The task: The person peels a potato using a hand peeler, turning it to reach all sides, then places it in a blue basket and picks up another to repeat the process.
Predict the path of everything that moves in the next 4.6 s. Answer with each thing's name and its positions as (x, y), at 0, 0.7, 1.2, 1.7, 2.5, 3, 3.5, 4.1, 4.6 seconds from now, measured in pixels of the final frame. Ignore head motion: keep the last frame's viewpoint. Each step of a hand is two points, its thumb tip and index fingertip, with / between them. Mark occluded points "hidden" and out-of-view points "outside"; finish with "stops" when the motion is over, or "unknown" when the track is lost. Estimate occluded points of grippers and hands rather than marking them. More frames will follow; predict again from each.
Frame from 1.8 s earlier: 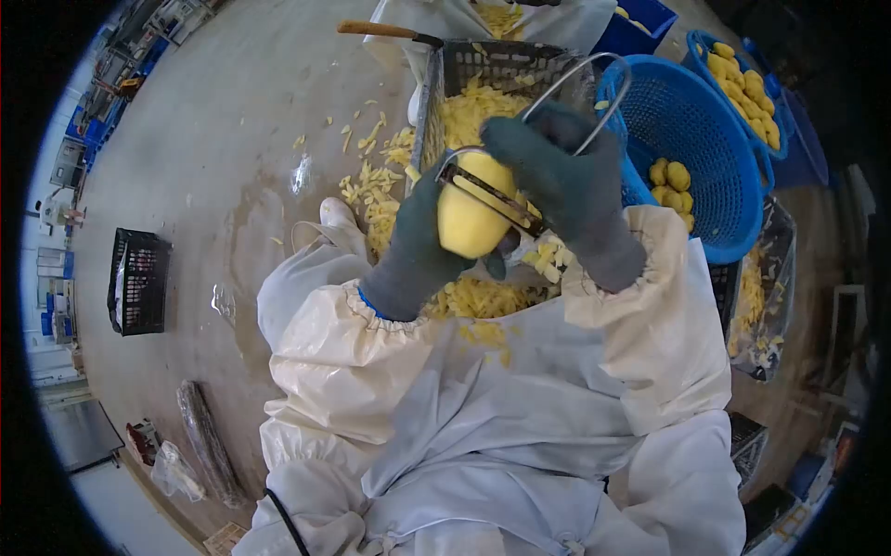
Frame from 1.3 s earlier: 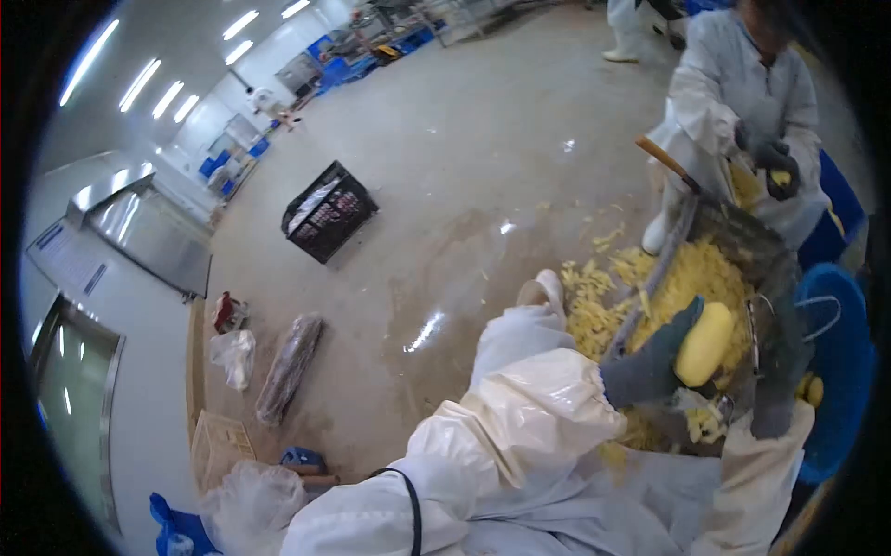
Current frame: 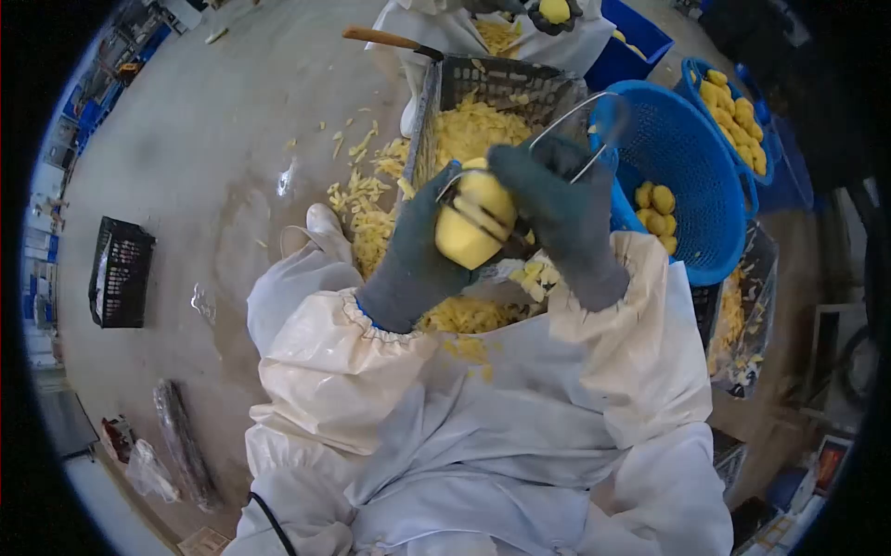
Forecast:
large yellow peeled potato: (475, 215) (469, 210) (491, 207) (502, 221) (501, 220) (490, 212) (494, 214) (483, 210) (474, 195)
metal wire-handled peeler: (518, 186) (592, 145) (565, 169) (592, 144) (590, 143) (596, 138) (592, 143) (586, 142) (582, 137)
left hand: (471, 196)/(482, 177) (454, 192)/(490, 188) (502, 246)/(494, 197) (510, 269)/(492, 201) (505, 265)/(485, 202) (501, 265)/(483, 198) (502, 263)/(486, 196) (496, 220)/(491, 187) (455, 198)/(461, 173)
right hand: (518, 143)/(519, 148) (582, 123)/(571, 118) (563, 133)/(556, 132) (579, 134)/(571, 130) (575, 134)/(565, 128) (592, 122)/(579, 119) (578, 130)/(576, 120) (580, 114)/(574, 107) (574, 129)/(567, 126)

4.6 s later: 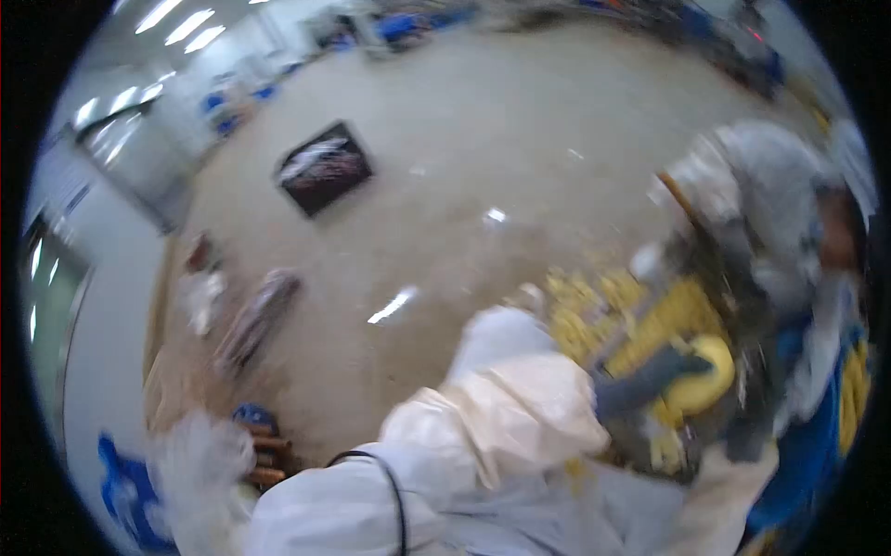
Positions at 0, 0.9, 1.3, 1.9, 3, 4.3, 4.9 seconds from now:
left hand: (696, 372)/(700, 356) (705, 402)/(708, 373) (694, 423)/(707, 369) (681, 401)/(699, 350) (703, 404)/(698, 353) (705, 382)/(698, 361) (704, 369)/(695, 359)

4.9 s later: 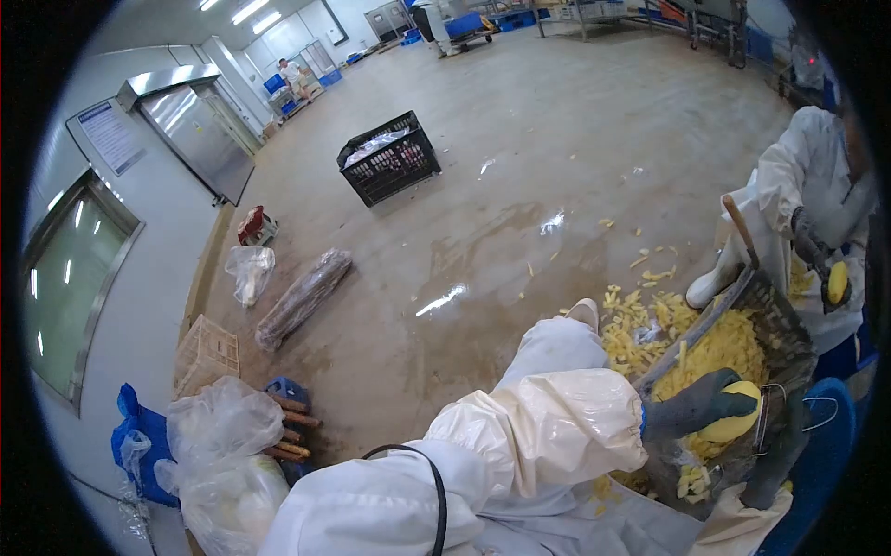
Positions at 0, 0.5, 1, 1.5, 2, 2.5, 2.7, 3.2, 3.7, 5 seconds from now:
large yellow peeled potato: (731, 411) (728, 424) (731, 422) (731, 413) (730, 411) (728, 392) (726, 402) (732, 422) (730, 414) (730, 413)
left hand: (747, 402)/(739, 391) (744, 381)/(750, 401) (745, 393)/(754, 393) (741, 371)/(750, 395) (741, 371)/(752, 392) (727, 377)/(745, 383) (737, 360)/(748, 401) (749, 394)/(747, 407) (728, 413)/(744, 388) (733, 394)/(748, 387)

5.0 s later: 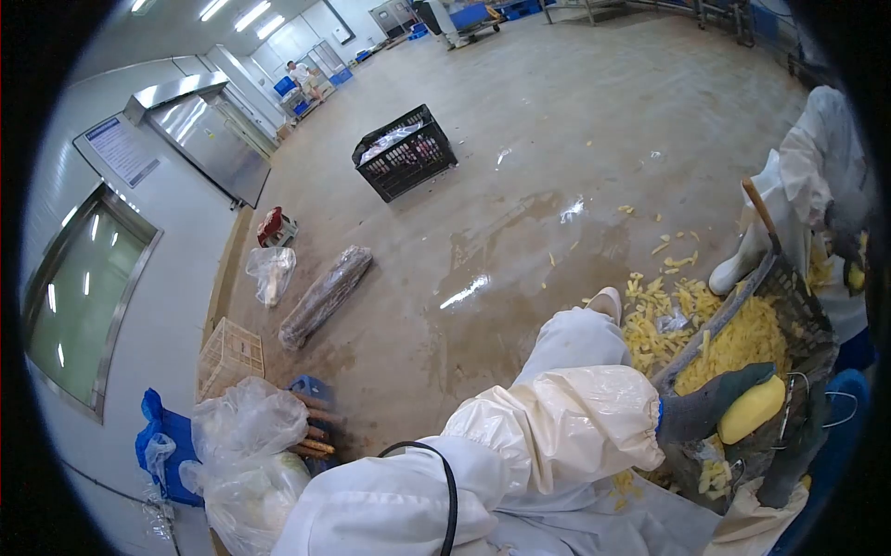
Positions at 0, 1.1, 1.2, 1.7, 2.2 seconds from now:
left hand: (755, 389)/(770, 381) (761, 354)/(768, 370) (760, 353)/(768, 368) (742, 418)/(766, 369) (770, 379)/(774, 416)
right hand: (804, 410)/(817, 386) (806, 409)/(817, 384) (808, 407)/(816, 384) (809, 396)/(819, 367) (817, 391)/(811, 402)

